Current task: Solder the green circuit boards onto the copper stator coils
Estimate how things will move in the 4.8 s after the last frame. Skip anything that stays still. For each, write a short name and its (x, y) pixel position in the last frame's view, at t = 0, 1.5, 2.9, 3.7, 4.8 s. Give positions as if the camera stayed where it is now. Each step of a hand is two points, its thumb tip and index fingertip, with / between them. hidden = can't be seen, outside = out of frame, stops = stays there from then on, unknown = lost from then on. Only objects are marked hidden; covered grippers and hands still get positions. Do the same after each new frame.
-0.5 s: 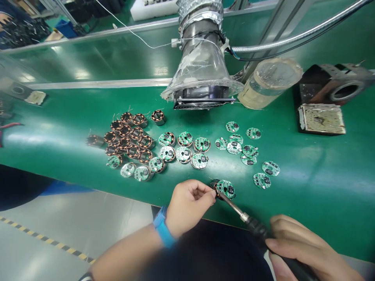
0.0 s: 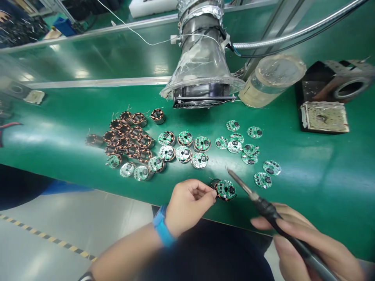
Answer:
soldering iron with black handle: hidden (279, 236) (284, 218) (257, 199) (369, 74)
copper stator coil with green circuit board: (224, 190) (223, 188) (225, 189) (229, 191) (185, 175)
left hand: (216, 192)/(215, 196) (218, 190)/(220, 189) (215, 189)/(220, 190) (222, 192)/(228, 190) (153, 188)/(139, 180)

